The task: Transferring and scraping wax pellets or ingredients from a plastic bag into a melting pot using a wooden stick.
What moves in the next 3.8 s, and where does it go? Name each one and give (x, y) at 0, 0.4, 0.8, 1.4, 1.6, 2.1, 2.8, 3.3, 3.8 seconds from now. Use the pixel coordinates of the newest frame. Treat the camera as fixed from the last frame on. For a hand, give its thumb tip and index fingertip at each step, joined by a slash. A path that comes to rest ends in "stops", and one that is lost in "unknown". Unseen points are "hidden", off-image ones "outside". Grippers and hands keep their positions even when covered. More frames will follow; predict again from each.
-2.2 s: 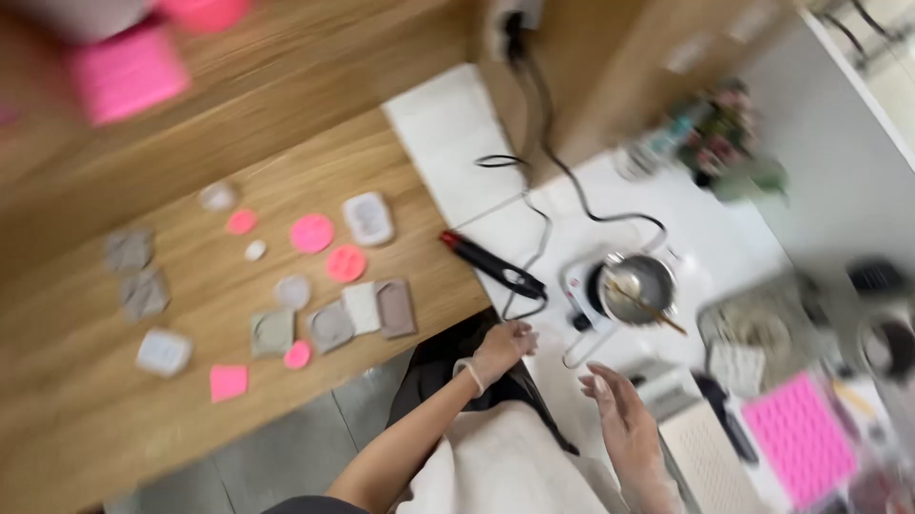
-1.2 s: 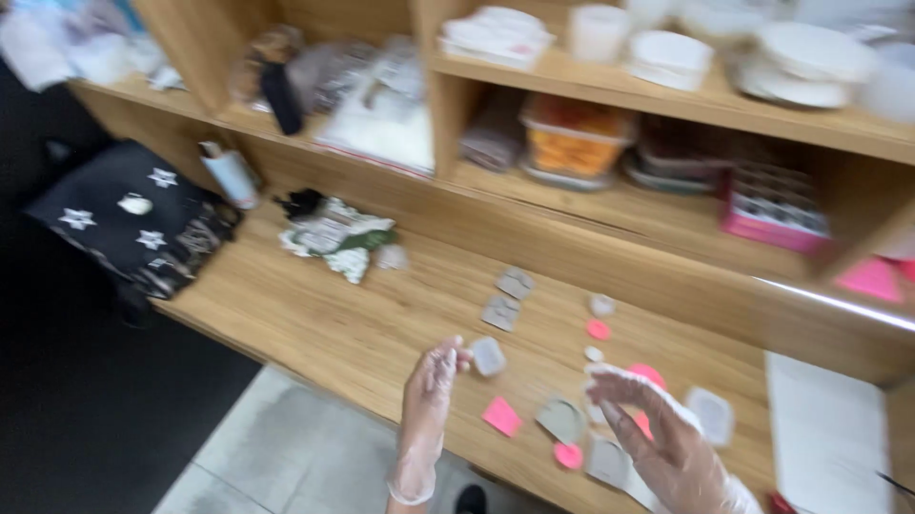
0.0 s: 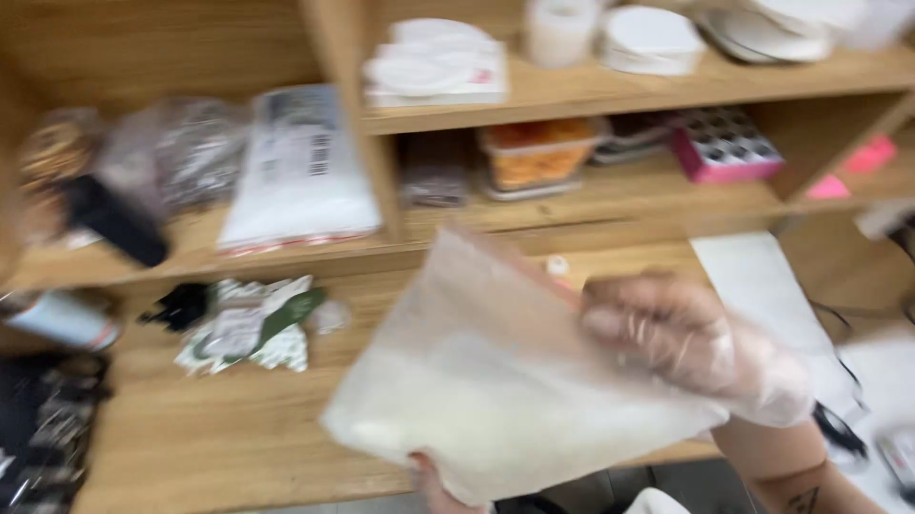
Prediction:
clear zip bag of wax pellets: (508, 378) (726, 484) outside outside outside outside outside outside outside
black heat gun with red tip: (836, 428) (836, 428) (836, 428) (798, 343) (794, 342) (789, 281) (869, 297) stops
small white electric hot plate: (884, 410) (884, 410) (884, 410) (884, 410) (884, 410) (884, 410) (906, 413) (907, 422) (887, 411)
left hand: (419, 467)/(427, 434) (639, 431)/(669, 437) (737, 395)/(729, 394) (743, 393)/(782, 366) (686, 368)/(772, 347) (701, 321)/(748, 303) (878, 472)/(845, 391) (890, 476)/(864, 391) (859, 455)/(837, 376)
right hand: (611, 334)/(580, 330) (774, 479)/(741, 464) outside outside outside outside outside outside outside

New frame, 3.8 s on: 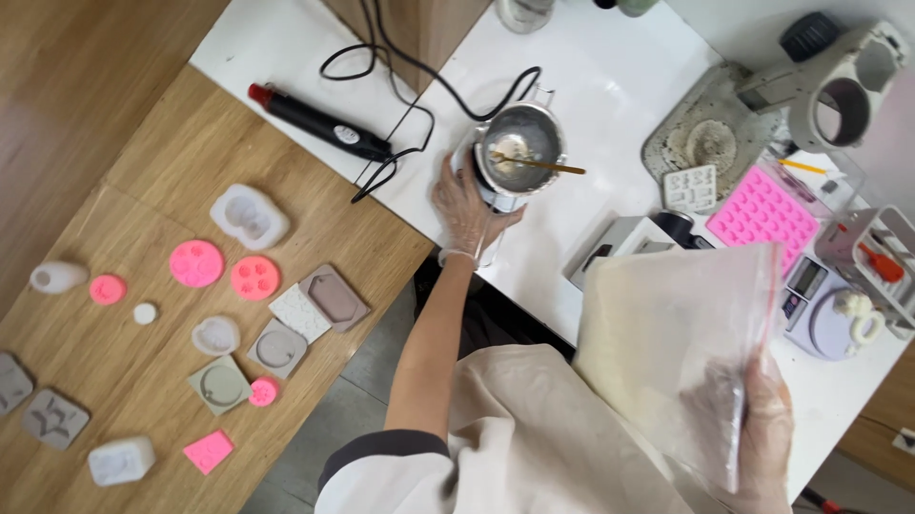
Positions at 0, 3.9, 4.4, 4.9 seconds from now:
clear zip bag of wax pellets: (679, 354) (529, 252) stops
right hand: (759, 362)/(729, 346) outside unknown

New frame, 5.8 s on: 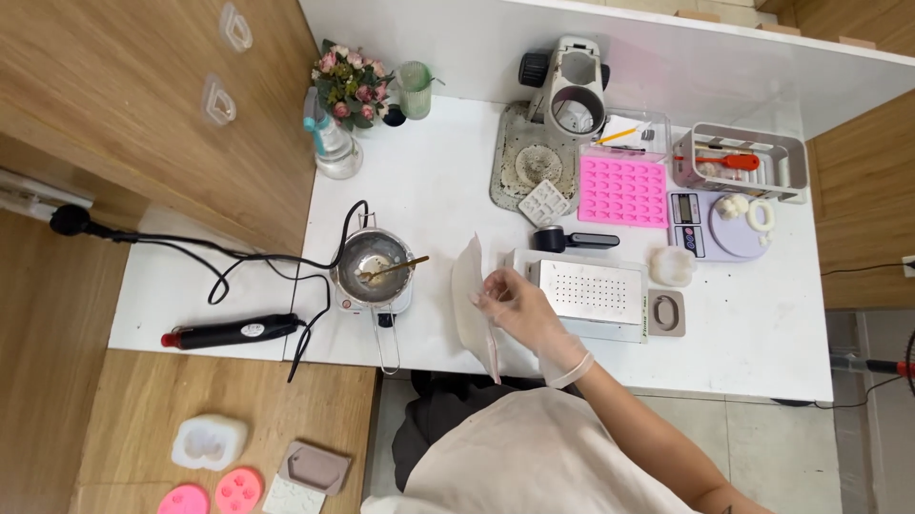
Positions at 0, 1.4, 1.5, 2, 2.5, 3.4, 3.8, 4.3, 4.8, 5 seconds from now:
left hand: (401, 307)/(384, 274) (504, 309)/(480, 271) (504, 308)/(480, 271) (502, 309)/(477, 274) (499, 305)/(480, 271) (509, 295)/(496, 275) (503, 302)/(493, 306) (501, 300)/(501, 309) (492, 296)/(491, 306) (493, 306)/(493, 306)
right hand: (475, 302)/(485, 293) (482, 280)/(487, 283) (482, 277)/(487, 279) (481, 268)/(486, 277) (485, 274)/(490, 278) (499, 273)/(498, 283) (501, 272)/(504, 281) (502, 284)/(500, 299) (492, 280)/(488, 304) (496, 282)/(494, 305)

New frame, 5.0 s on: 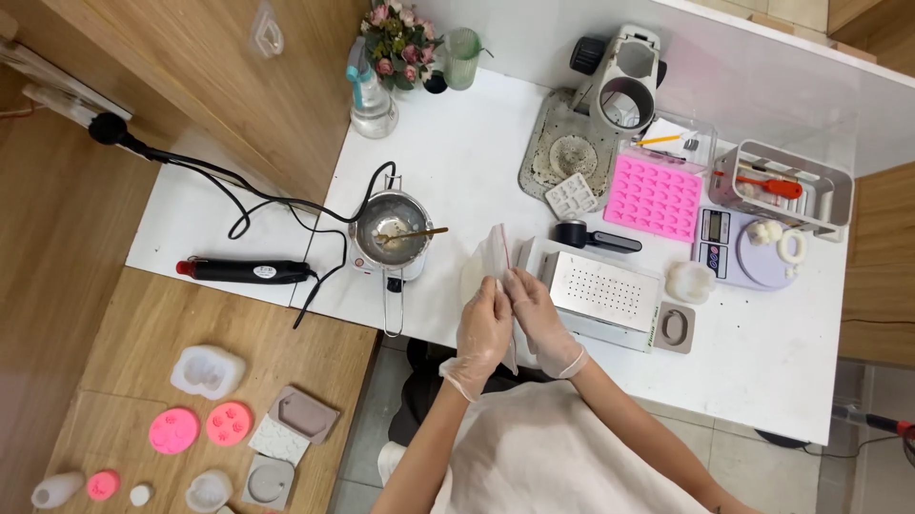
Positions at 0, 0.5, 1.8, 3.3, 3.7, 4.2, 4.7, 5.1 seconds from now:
clear zip bag of wax pellets: (490, 278) (504, 282) (502, 310) (474, 330) (464, 327) (456, 312) stops
left hand: (500, 293)/(501, 294) (507, 294)/(509, 294) (489, 344)/(455, 356) (435, 338)/(444, 336) (437, 328)/(446, 331) (449, 337)/(462, 332) (469, 344)/(447, 304) (476, 346)/(453, 304)
right hand: (508, 270)/(501, 293) (519, 279)/(511, 295) (514, 273)/(515, 247) (478, 315)/(481, 313) (473, 294)/(469, 294) (476, 294)/(468, 296) (481, 309)/(467, 287) (485, 323)/(468, 295)

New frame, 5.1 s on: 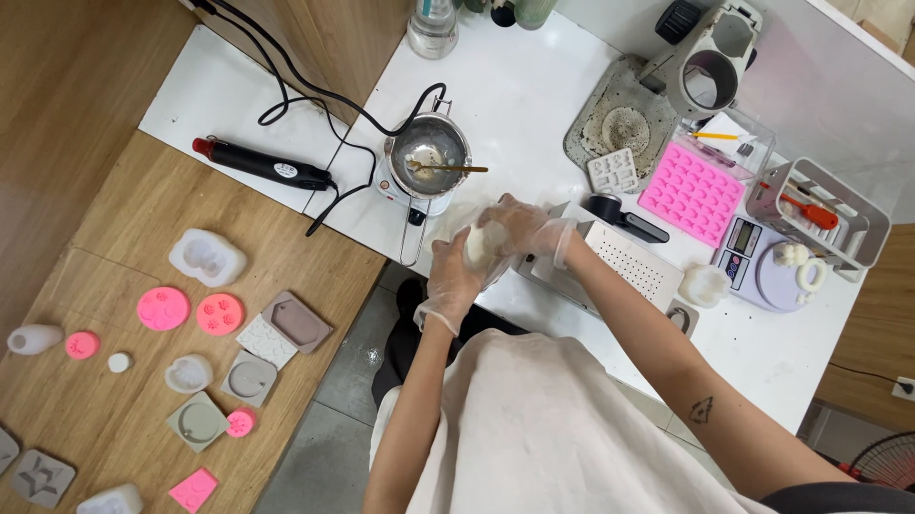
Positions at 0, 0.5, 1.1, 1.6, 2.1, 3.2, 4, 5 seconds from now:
steel melting pot with wire handle: (429, 156) (429, 156) (429, 156) (429, 156) (429, 156) (429, 156) (442, 138) (432, 175)
thin golden-brown stirring spoon: (450, 167) (450, 167) (445, 146) (461, 144) (521, 203) (515, 205) (517, 211) (513, 222)
left hand: (487, 272)/(470, 226) (485, 257)/(467, 225) (485, 264)/(482, 239) (486, 261)/(483, 239) (479, 269)/(472, 236) (479, 260)/(468, 220) (413, 213)/(435, 211) (371, 209)/(368, 212)
right hand: (497, 252)/(484, 222) (502, 211)/(491, 198) (453, 141)/(459, 132) (493, 129)/(478, 131) (559, 178)/(540, 189) (538, 171)/(526, 186) (546, 172)/(533, 188) (541, 183)/(529, 200)

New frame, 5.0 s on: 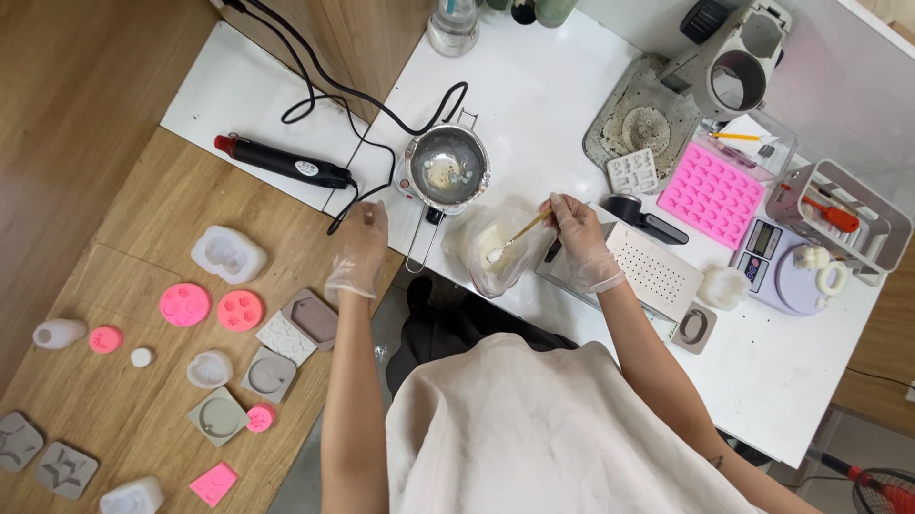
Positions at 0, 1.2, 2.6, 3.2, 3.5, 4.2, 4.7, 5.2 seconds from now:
small white electric hot plate: (433, 183) (440, 189) (425, 204) stops
thin golden-brown stirring spoon: (522, 231) (530, 230) (515, 182) (509, 240) (505, 242) (534, 221) (457, 187) (538, 227)
left hand: (381, 209)/(377, 212) (414, 190)/(405, 191) (434, 274)/(426, 270) (489, 277)/(486, 250) (491, 279)/(480, 243) (480, 279)/(471, 240) stops
right hand: (552, 194)/(539, 210) (564, 197)/(550, 212) (573, 160)/(549, 169) (521, 231)/(517, 239) (523, 224)/(509, 235) (573, 183)/(555, 201) (465, 177)/(465, 186) (573, 203)/(560, 215)

